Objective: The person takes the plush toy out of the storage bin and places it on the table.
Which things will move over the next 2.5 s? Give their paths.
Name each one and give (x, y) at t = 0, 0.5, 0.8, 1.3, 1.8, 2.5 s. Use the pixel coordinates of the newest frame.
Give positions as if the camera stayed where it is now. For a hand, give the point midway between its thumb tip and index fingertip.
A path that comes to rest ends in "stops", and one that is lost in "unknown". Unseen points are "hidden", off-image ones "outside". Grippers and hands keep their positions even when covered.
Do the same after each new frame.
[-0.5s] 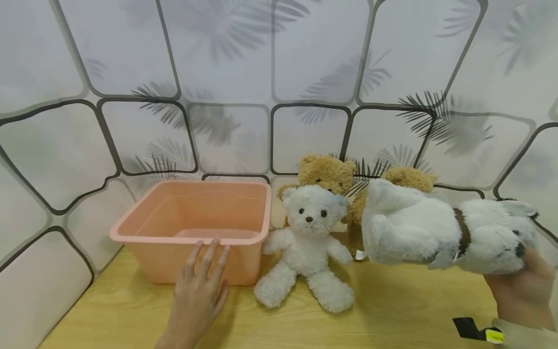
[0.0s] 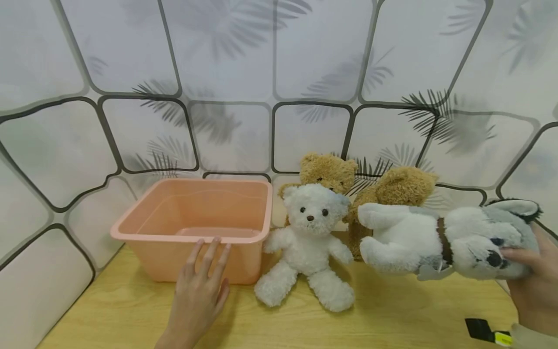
grey and white husky plush: (446, 242) (433, 249) (425, 253) (408, 261) (398, 262) (386, 258)

